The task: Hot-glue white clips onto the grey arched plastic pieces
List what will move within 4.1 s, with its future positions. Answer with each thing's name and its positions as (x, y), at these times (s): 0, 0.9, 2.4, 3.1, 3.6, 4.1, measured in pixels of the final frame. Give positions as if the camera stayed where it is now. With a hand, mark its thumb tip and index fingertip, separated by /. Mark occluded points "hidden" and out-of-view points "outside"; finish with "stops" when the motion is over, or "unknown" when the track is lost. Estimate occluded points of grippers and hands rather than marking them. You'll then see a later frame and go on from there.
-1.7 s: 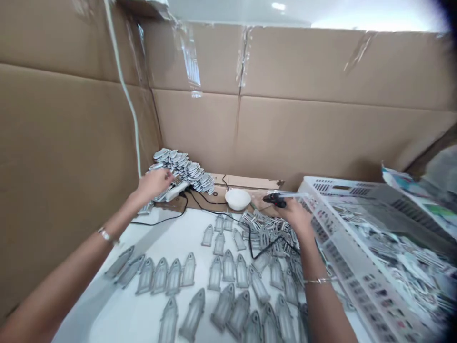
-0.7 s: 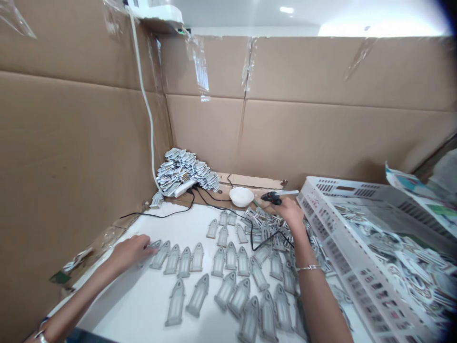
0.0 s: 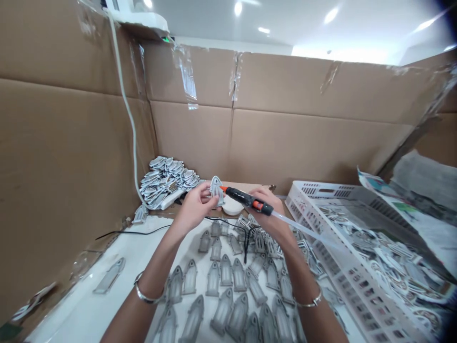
black and orange hot glue gun: (246, 199) (244, 202) (248, 200) (247, 202) (254, 194) (261, 210)
right hand: (247, 204)/(247, 205) (251, 204)/(250, 209) (248, 204)/(248, 206) (253, 204)/(251, 207) (253, 197)/(254, 203) (264, 215)/(269, 215)

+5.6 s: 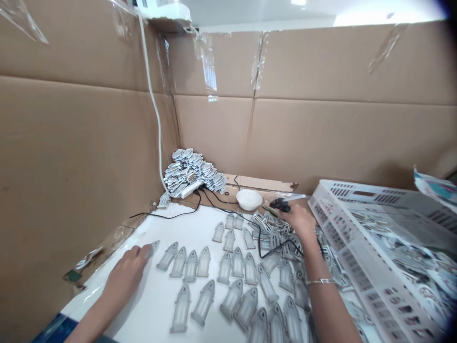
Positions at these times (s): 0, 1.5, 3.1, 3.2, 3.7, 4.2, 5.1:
black and orange hot glue gun: (281, 205) (262, 196) hidden (269, 191) (264, 194) stops
grey arched plastic piece: (149, 252) (234, 180) (225, 184) (226, 184) (231, 186) stops
left hand: (142, 261)/(151, 251) (245, 188)/(238, 182) (237, 181)/(232, 185) (238, 181)/(232, 186) (241, 185)/(238, 187) stops
right hand: (280, 210)/(287, 211) (270, 199)/(266, 202) unknown

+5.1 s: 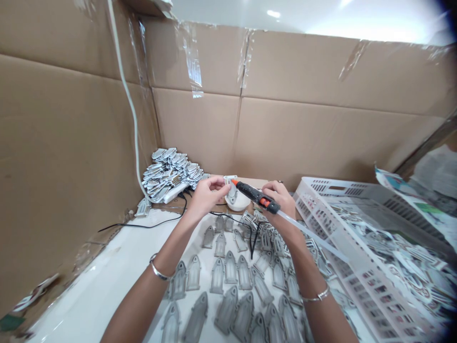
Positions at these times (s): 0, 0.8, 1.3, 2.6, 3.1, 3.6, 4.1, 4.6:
black and orange hot glue gun: (256, 195) (264, 190) (263, 190) (262, 190) (260, 190) stops

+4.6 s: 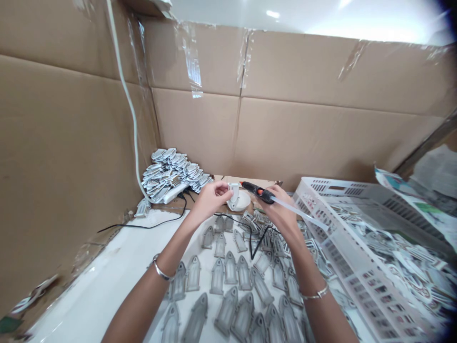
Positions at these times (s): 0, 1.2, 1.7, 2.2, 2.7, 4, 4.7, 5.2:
black and orange hot glue gun: (258, 192) (274, 206) (272, 201) (271, 200) (274, 198) (260, 194) (256, 199) (274, 198)
grey arched plastic piece: (233, 195) (229, 193) (227, 190) (172, 153) hidden hidden hidden hidden
grey arched plastic piece: hidden hidden hidden (150, 273) (150, 273) (227, 181) stops
left hand: (235, 192)/(231, 194) (231, 189)/(227, 191) (228, 189)/(226, 189) (175, 152)/(169, 152) (165, 147)/(165, 149) (234, 187)/(226, 178) (237, 190)/(232, 179) (234, 189)/(223, 184)
right hand: (259, 195)/(259, 199) (277, 212)/(281, 213) (272, 206)/(277, 206) (271, 204)/(274, 205) (274, 202)/(278, 205) (263, 200)/(259, 199) (263, 197)/(262, 205) (275, 202)/(280, 206)

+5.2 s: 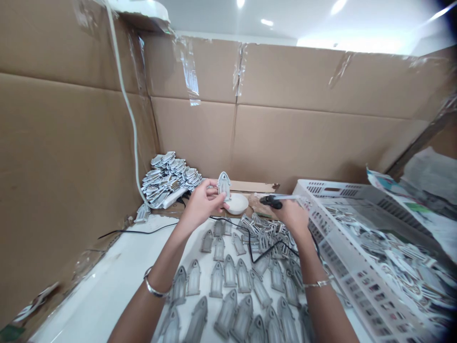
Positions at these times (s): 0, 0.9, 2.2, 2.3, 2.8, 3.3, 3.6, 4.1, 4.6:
black and orange hot glue gun: (271, 201) (264, 198) (267, 199) (270, 204) (269, 210) stops
grey arched plastic piece: (224, 187) (225, 199) (226, 199) (226, 199) (226, 199) (226, 199) stops
left hand: (231, 194)/(221, 189) (227, 194)/(223, 197) (227, 195)/(223, 197) (227, 196)/(223, 197) (227, 195)/(223, 196) (227, 196)/(223, 197) stops
right hand: (272, 204)/(277, 208) (262, 201)/(261, 204) (267, 203)/(271, 203) (271, 210)/(276, 209) (271, 217)/(276, 216) stops

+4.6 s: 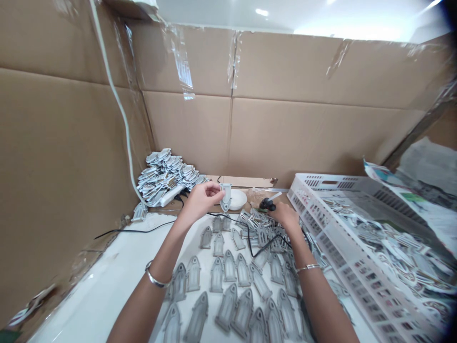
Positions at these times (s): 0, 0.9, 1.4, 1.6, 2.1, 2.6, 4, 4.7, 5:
black and orange hot glue gun: (267, 205) (266, 205) (267, 205) (267, 205) (266, 205) (266, 205) hidden (271, 203) (267, 189)
grey arched plastic piece: (226, 197) (226, 198) (226, 198) (226, 198) (227, 199) (229, 201) (152, 149) hidden hidden
grey arched plastic piece: hidden hidden hidden hidden hidden hidden (164, 282) (165, 278) (168, 228)
left hand: (227, 193)/(223, 194) (228, 194)/(224, 195) (228, 195)/(224, 196) (228, 195)/(224, 196) (228, 195)/(224, 196) (231, 197)/(227, 198) (154, 145)/(153, 141) (171, 279)/(158, 279) (180, 226)/(169, 226)

